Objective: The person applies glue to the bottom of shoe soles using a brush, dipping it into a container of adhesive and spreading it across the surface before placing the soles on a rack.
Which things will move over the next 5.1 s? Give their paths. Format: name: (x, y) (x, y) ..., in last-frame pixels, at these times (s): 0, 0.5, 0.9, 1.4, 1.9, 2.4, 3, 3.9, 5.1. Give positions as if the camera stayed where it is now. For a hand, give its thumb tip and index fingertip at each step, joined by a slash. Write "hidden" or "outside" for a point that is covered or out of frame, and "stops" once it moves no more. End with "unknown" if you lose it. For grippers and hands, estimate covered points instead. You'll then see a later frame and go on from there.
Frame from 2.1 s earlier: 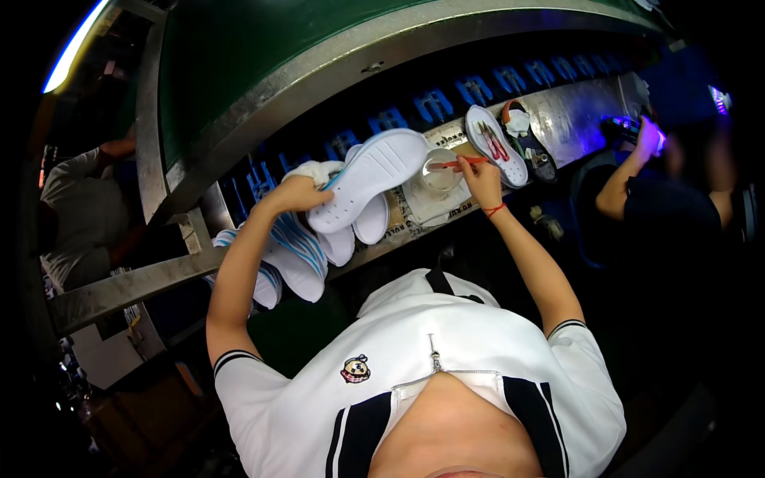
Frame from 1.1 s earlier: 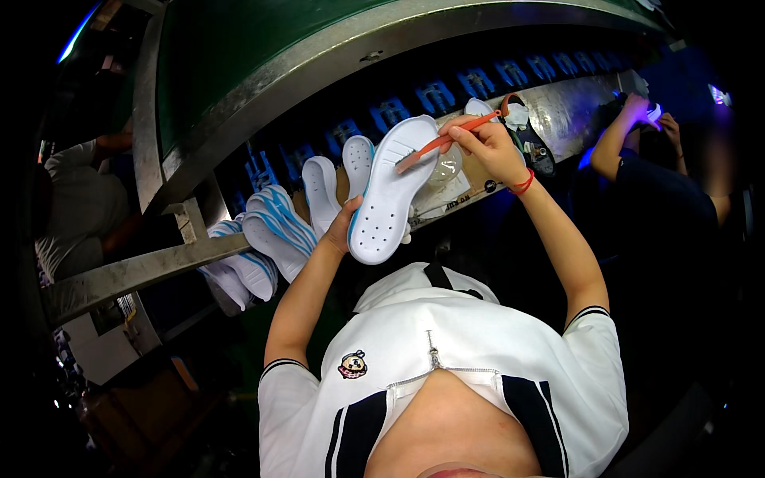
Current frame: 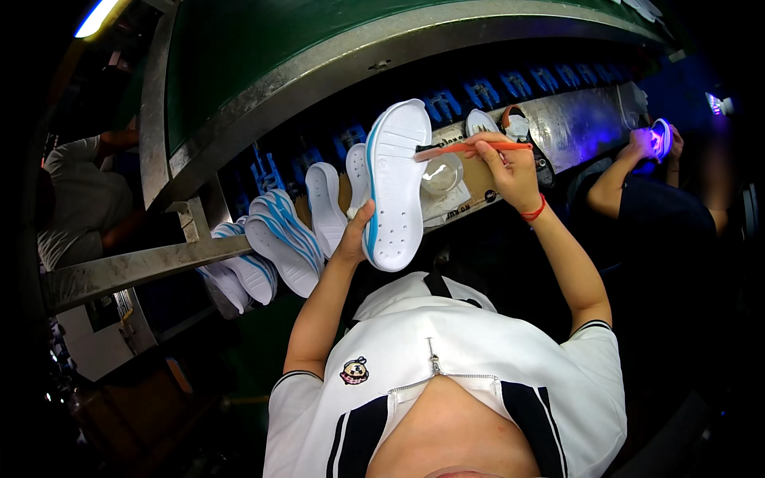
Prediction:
orange-handled glue brush: (472, 147) (482, 103) (481, 106) (445, 224) (453, 187) (527, 127) (484, 188) (466, 169) (467, 129)
white sole with blue trim: (396, 185) (405, 193) (403, 191) (359, 166) (366, 175) hidden hidden hidden hidden
white sole with blue trim: (357, 179) (357, 179) (357, 179) (357, 179) (357, 179) (357, 179) (364, 196) (362, 195) (394, 202)
left hand: (367, 201)/(395, 189) (369, 201)/(414, 195) (367, 205)/(411, 196) (348, 186)/(363, 171) (350, 200)/(371, 179) outside (373, 178)/(371, 180) (343, 219)/(358, 208) (364, 212)/(401, 206)
right hand: (481, 145)/(471, 142) (498, 98)/(480, 97) (491, 100)/(477, 97) (452, 225)/(446, 218) (469, 172)/(454, 180) (554, 127)/(531, 120) (502, 184)/(487, 183) (476, 159)/(466, 168) (474, 130)/(467, 125)

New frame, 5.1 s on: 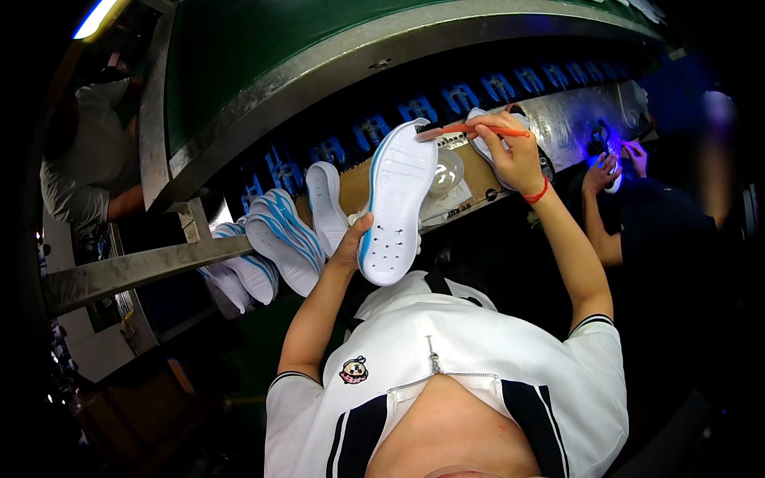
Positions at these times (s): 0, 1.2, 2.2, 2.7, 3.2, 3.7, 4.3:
orange-handled glue brush: (472, 129) (443, 195) (510, 132) (472, 201) (469, 208) (455, 207) (450, 208)
white sole with blue trim: (398, 202) (369, 176) outside hidden hidden hidden hidden
white sole with blue trim: (326, 207) (326, 207) (326, 207) (326, 207) (318, 215) (319, 207) (346, 185)
left hand: (367, 213)/(404, 206) (346, 188)/(372, 174) outside (332, 209)/(342, 204) (315, 203)/(326, 202) (313, 192)/(320, 152) (358, 195)/(323, 181)
right hand: (478, 130)/(471, 124) (453, 192)/(444, 190) (535, 132)/(511, 128) (491, 193)/(475, 196) (485, 199)/(471, 203) (469, 199)/(456, 202) (463, 200)/(450, 204)

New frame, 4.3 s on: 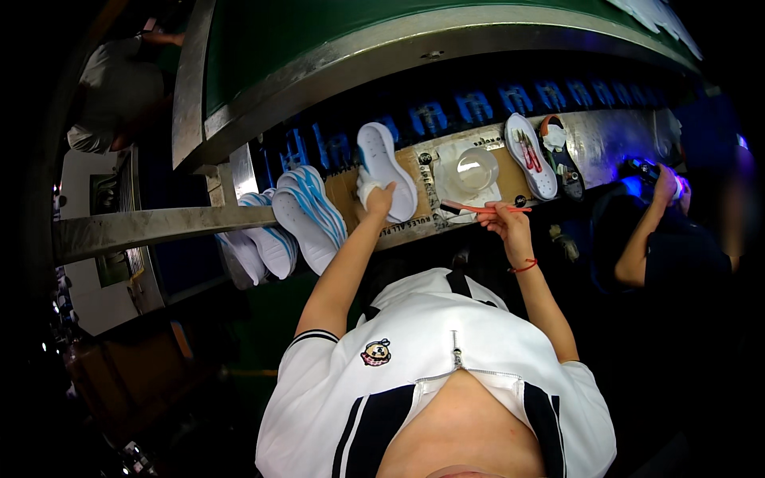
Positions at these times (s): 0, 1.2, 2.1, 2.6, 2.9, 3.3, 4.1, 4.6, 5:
orange-handled glue brush: (485, 209) (484, 206) (502, 163) (494, 173) (480, 160) (438, 165) (480, 168) (502, 109) (466, 171)
white sole with blue trim: (386, 171) (405, 141) stops
white sole with blue trim: (305, 232) (356, 199) (378, 203) (384, 190) (406, 198) (419, 210) (413, 172) (433, 196) (389, 172)
white sole with blue trim: hidden (366, 188) (365, 175) (364, 163) stops
left hand: (394, 184)/(360, 165) (374, 192)/(360, 183) (365, 188)/(371, 183) (349, 221)/(363, 199) (371, 220)/(397, 211) (381, 195)/(423, 210) (379, 187)/(412, 178) (385, 199)/(434, 201) (367, 185)/(395, 170)
right hand: (500, 203)/(486, 205) (499, 200)/(486, 202) (504, 160)/(502, 161) (504, 164)/(496, 168) (496, 150)/(481, 156) (442, 168)/(432, 167) (490, 170)/(480, 164) (517, 104)/(500, 103) (479, 173)/(466, 167)

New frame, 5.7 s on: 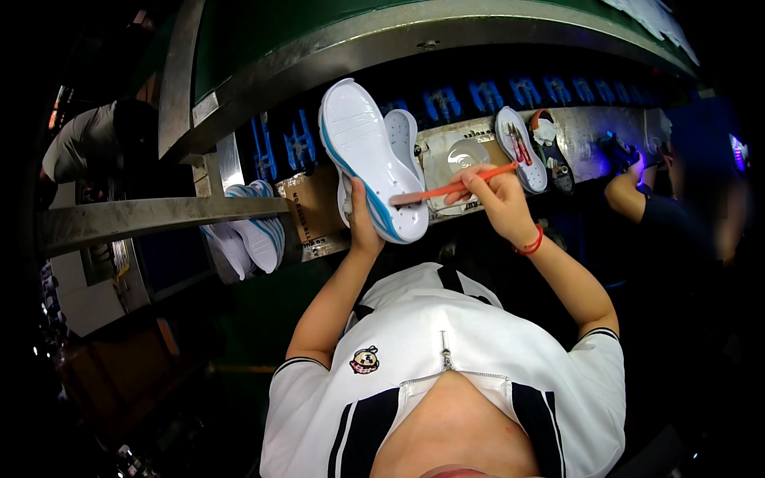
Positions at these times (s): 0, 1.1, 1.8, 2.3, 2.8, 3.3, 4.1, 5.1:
orange-handled glue brush: (454, 188) (493, 181) (480, 159) (470, 149) (444, 149) (487, 146) (504, 106) (448, 196)
white sole with blue trim: (344, 197) (350, 180) (380, 176) (407, 189) (417, 203) (410, 184) (420, 197) (364, 157)
left hand: (348, 179)/(371, 159) (367, 171)/(366, 169) (359, 188)/(370, 182) (376, 207)/(400, 200) (382, 208)/(427, 211) (389, 210)/(413, 199) (389, 220)/(431, 208) (352, 176)/(358, 161)
right hand: (468, 174)/(452, 183) (510, 175)/(496, 176) (485, 155)/(484, 159) (486, 137)/(472, 143) (450, 148)/(440, 146) (498, 146)/(489, 141) (519, 100)/(505, 101) (459, 189)/(442, 195)

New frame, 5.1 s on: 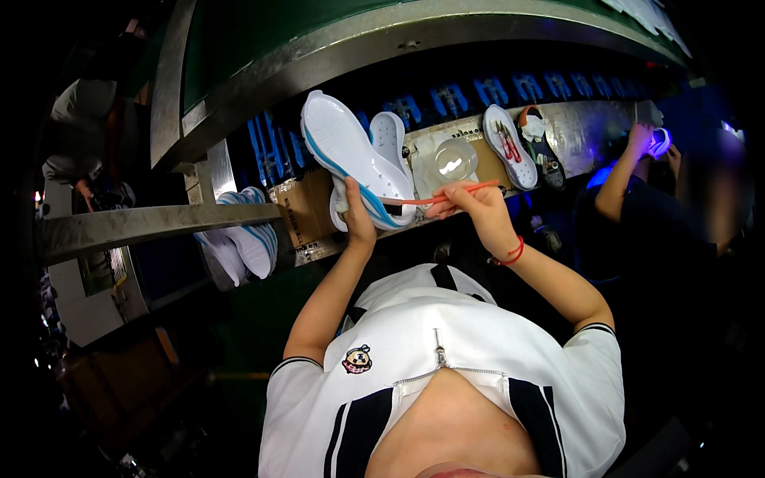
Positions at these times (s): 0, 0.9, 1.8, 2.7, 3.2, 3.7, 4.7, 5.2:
orange-handled glue brush: (441, 197) (497, 172) (472, 151) (426, 153) (477, 131) (459, 154) (439, 206) (440, 175)
white sole with blue trim: (338, 203) (338, 203) (368, 172) (404, 202) (405, 182) (402, 179) (362, 157) (373, 167)
left hand: (343, 180)/(349, 164) (410, 136)/(405, 118) (344, 196)/(358, 176) (363, 196)/(411, 209) (379, 198)/(415, 192) (375, 197)/(411, 193) (355, 177)/(372, 164) (354, 187)/(373, 172)
right hand: (452, 189)/(435, 196) (519, 172)/(504, 169) (470, 148)/(471, 147) (432, 153)/(423, 154) (486, 131)/(478, 127) (474, 146)/(459, 149) (449, 207)/(440, 202) (457, 161)/(442, 168)

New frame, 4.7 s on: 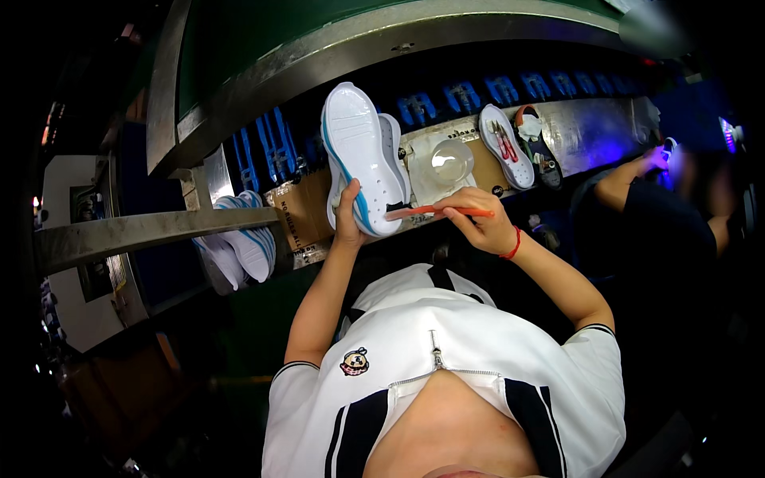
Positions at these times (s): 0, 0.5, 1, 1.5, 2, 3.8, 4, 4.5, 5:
orange-handled glue brush: (440, 210) (441, 179) (522, 124) (488, 193) (481, 165) (466, 134) (450, 156) (464, 106) (432, 154)
white sole with blue trim: (336, 197) (336, 197) (336, 197) (340, 187) (324, 200) (388, 188) (380, 179) (389, 191) (365, 170)
left hand: (354, 181)/(370, 166) (353, 191)/(371, 175) outside (351, 176)/(357, 173) (314, 181)/(316, 178) (358, 201)/(398, 191) (355, 195)/(386, 183) (356, 196)/(400, 189) (341, 186)/(370, 170)
right hand: (450, 211)/(441, 206) (457, 165)/(442, 172) (551, 131)/(531, 123) (510, 190)/(495, 190) (488, 163)/(481, 163) (476, 136)/(469, 132) (461, 156)/(452, 151) (475, 105)/(461, 106) (444, 153)/(434, 150)

